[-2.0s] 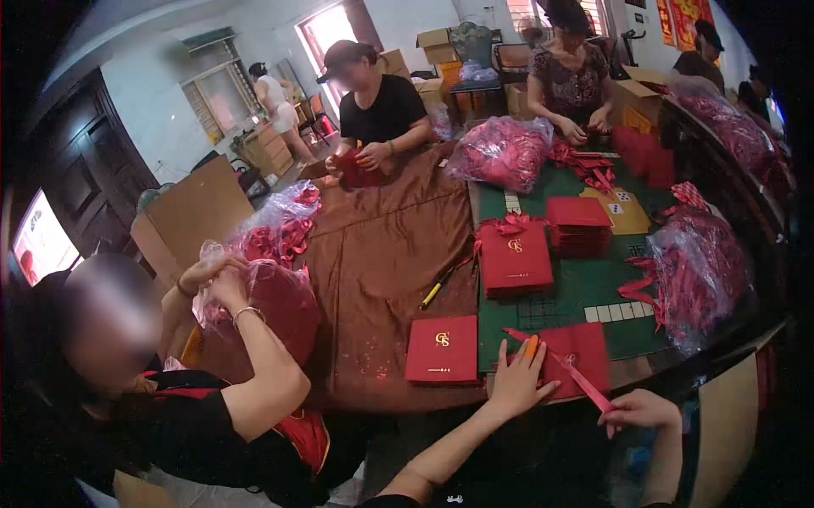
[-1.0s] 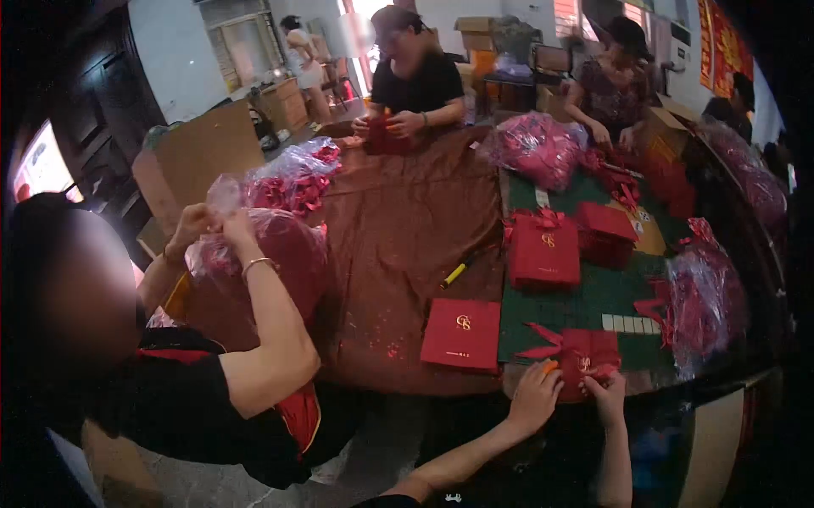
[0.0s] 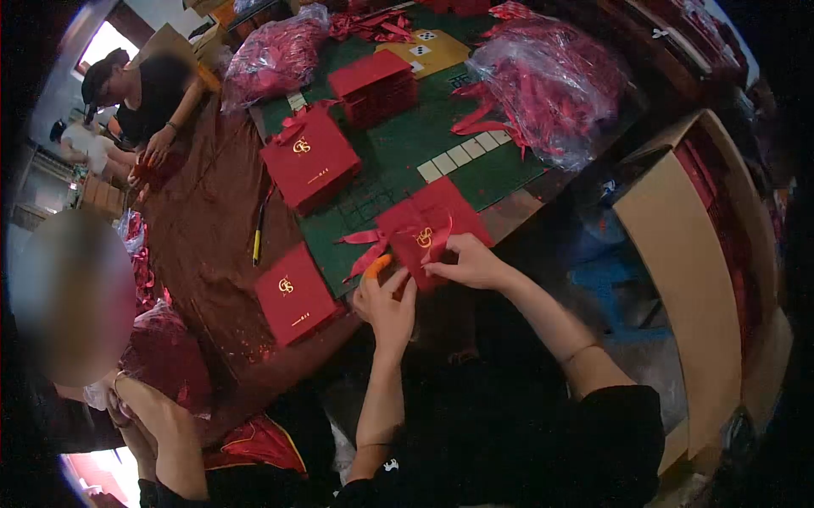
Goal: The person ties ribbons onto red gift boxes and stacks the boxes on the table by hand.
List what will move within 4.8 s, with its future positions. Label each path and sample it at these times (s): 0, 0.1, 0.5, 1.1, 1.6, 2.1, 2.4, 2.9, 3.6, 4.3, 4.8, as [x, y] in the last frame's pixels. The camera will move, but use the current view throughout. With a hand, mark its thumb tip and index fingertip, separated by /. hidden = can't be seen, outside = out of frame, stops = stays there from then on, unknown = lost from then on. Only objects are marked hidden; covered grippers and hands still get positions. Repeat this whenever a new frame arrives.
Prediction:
red gift bag with gold logo: [434, 231] [432, 231] [430, 230] [423, 238] [413, 258] [389, 221] [330, 168] [296, 162] [294, 160] [301, 156] [300, 153]
red gift bag with gold logo: [295, 293] [295, 293] [295, 293] [295, 293] [295, 293] [295, 293] [295, 293] [295, 293] [300, 305] [396, 253] [395, 257]
red satin ribbon: [439, 237] [437, 237] [422, 245] [413, 265] [354, 317] [342, 227] [281, 204] [271, 139] [275, 137] [281, 132] [281, 132]
left hand: [413, 282]/[405, 270] [413, 281]/[402, 270] [411, 279]/[408, 268] [380, 292]/[382, 288] [331, 330]/[325, 323] [313, 303]/[291, 293] [314, 303]/[299, 292] [315, 301]/[303, 290] [329, 339]/[303, 311] [437, 289]/[416, 258] [336, 191]/[326, 153]
right hand: [428, 270]/[426, 262] [426, 269]/[425, 261] [421, 268]/[426, 262] [428, 278]/[422, 252] [459, 288]/[424, 260] [392, 175]/[393, 168] [336, 123]/[336, 121] [316, 130]/[329, 121] [317, 130]/[339, 112] [378, 108]/[390, 107] [471, 117]/[478, 114]

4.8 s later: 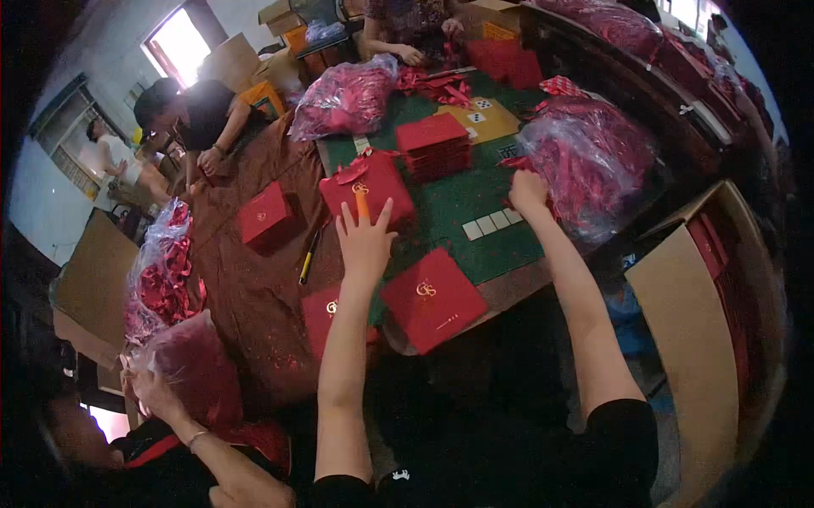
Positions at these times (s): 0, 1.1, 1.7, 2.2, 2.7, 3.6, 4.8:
red satin ribbon: [519, 165] [507, 207] [516, 215] [516, 215] [516, 215] [516, 215] [522, 212]
left hand: [392, 232]/[390, 198] [382, 229]/[386, 201] [378, 232]/[384, 204] [387, 229]/[388, 204] [384, 224]/[380, 207] [403, 227]/[392, 193] [412, 290]/[395, 282]
right hand: [514, 186]/[520, 184] [495, 188]/[491, 192] [366, 175]/[362, 160] [358, 181]/[360, 180] [357, 177]/[363, 177] [452, 212]/[451, 188] [479, 221]/[479, 223]

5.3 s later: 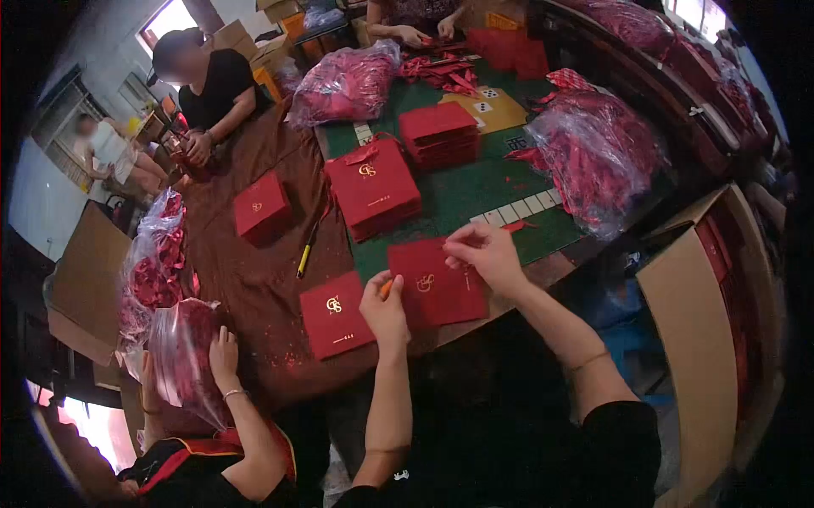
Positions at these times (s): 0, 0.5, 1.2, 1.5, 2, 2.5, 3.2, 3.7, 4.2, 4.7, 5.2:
red gift bag with gold logo: [438, 282] [433, 278] [431, 278] [430, 277] [434, 275] [438, 275] [460, 271] stops
red satin ribbon: [506, 230] [477, 252] [470, 252] [466, 252] [471, 251] [476, 249] [490, 247] [410, 271] [448, 270] [467, 295] [465, 271]
left hand: [398, 277]/[391, 271] [395, 276]/[388, 268] [400, 274]/[386, 260] [399, 274]/[386, 260] [402, 275]/[390, 260] [409, 276]/[399, 253] [417, 264]/[418, 255] [365, 278]/[363, 278] [444, 296]/[429, 271] [440, 296]/[427, 272] [437, 309]/[431, 300]
right hand: [449, 244]/[448, 243] [411, 271]/[413, 266] [407, 276]/[409, 269] [409, 279]/[411, 272] [407, 272]/[410, 267] [410, 259]/[414, 258] [429, 257]/[433, 257] [440, 270]/[444, 264] [482, 276]/[487, 268] [479, 305]/[470, 316] [461, 288]/[463, 286]

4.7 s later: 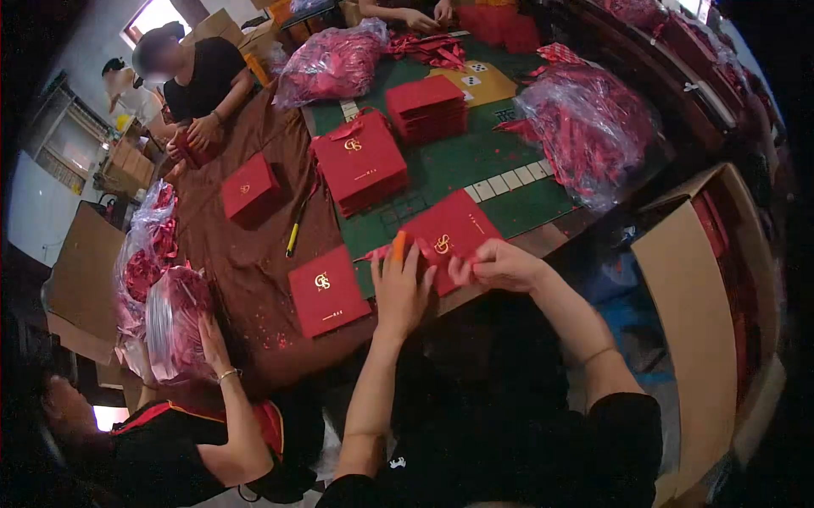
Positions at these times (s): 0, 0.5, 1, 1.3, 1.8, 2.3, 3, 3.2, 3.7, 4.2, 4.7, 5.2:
red gift bag with gold logo: [452, 240] [449, 241] [451, 244] [453, 245] [452, 244] [451, 245] [456, 248] [456, 250] [483, 283] [432, 262] [431, 268] [436, 268]
red satin ribbon: [454, 265] [453, 242] [461, 249] [453, 254] [444, 252] [448, 243] [412, 290] [406, 291] [405, 318] [364, 286] hidden hidden
left hand: [429, 269]/[414, 245] [426, 283]/[420, 273] [435, 289]/[423, 278] [433, 291]/[425, 282] [433, 288]/[430, 279] [432, 290]/[435, 283] [386, 314]/[388, 307] [372, 312]/[369, 307] [375, 340]/[372, 332] [345, 302]/[342, 296] [379, 259]/[374, 245] [389, 265]/[382, 255]
right hand: [468, 276]/[459, 288] [451, 260]/[452, 257] [458, 276]/[456, 270] [453, 279]/[451, 270] [449, 276]/[446, 273] [438, 255]/[448, 259] [452, 223]/[456, 249] [452, 240]/[453, 251] [480, 241]/[476, 230] [503, 127]/[502, 125] [407, 225]/[409, 218] [409, 255]/[413, 251]

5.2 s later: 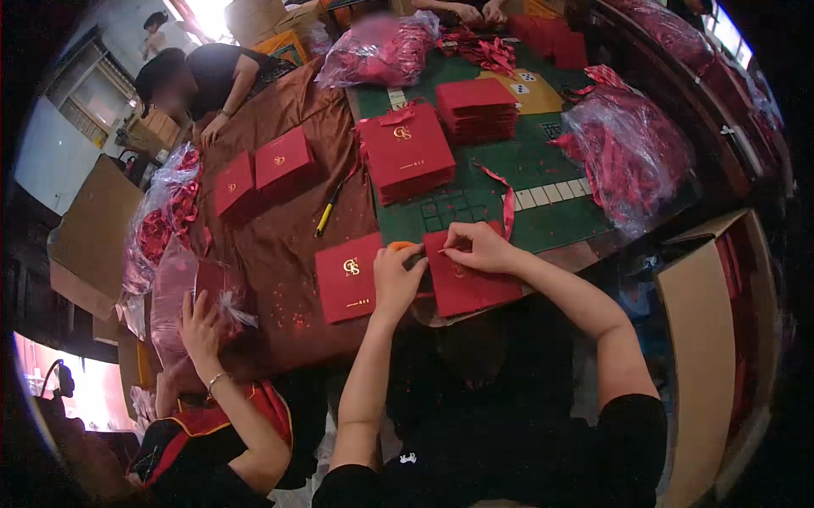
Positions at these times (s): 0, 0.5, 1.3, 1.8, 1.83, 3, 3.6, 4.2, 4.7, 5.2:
red satin ribbon: [506, 203] [498, 199] [496, 204] [497, 206] [496, 206] [501, 202] [512, 208] [509, 207] [512, 212] [429, 258]
left hand: [425, 260]/[419, 249] [431, 261]/[429, 251] [433, 266]/[435, 259] [431, 266]/[434, 258] [431, 266]/[434, 258] [431, 265]/[430, 258] [431, 266]/[431, 259] [432, 265]/[433, 252] [422, 274]/[423, 267] [377, 266]/[378, 252]
right hand: [447, 252]/[452, 249] [449, 251]/[452, 246] [449, 260]/[457, 254] [449, 256]/[455, 253] [448, 255]/[455, 253] [445, 253]/[448, 251] [447, 257]/[451, 256] [443, 258]/[447, 257] [467, 259]/[468, 244] [464, 262]/[474, 249]

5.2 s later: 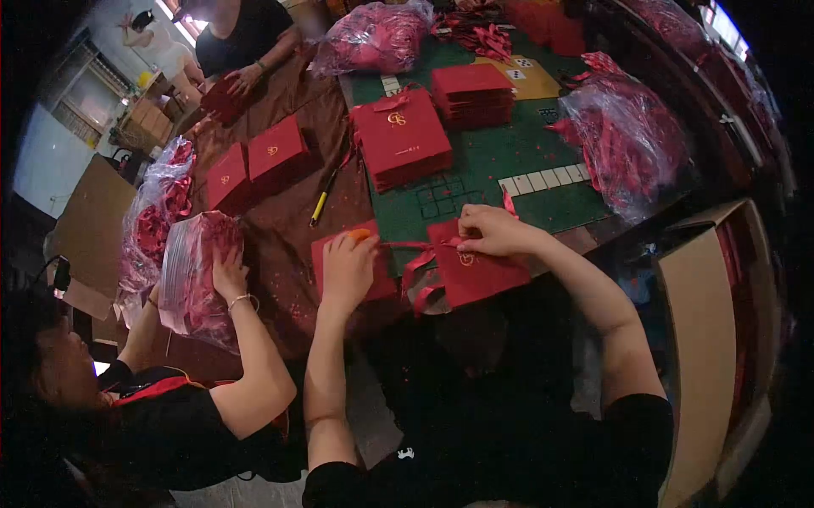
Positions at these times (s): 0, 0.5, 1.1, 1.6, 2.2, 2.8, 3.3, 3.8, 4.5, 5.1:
red satin ribbon: [426, 245] [459, 239] [486, 238] [474, 239] [478, 243] [476, 241] [485, 237] [466, 257] [435, 292] [417, 296]
left hand: [373, 254]/[373, 240] [460, 280]/[443, 245] [440, 283]/[429, 258] [439, 290]/[437, 278] [442, 294]/[441, 283] [447, 297]/[447, 285] [461, 295]/[463, 290] [451, 317]/[452, 314] [406, 317]/[405, 312] [378, 319]/[376, 315]
right hand: [462, 248]/[472, 235] [479, 259]/[481, 250] [504, 272]/[497, 273] [471, 271]/[470, 270] [462, 282]/[463, 280] [458, 286]/[461, 284] [481, 256]/[483, 258] [483, 238]/[481, 249] [483, 240]/[479, 249] [496, 306]/[472, 279]

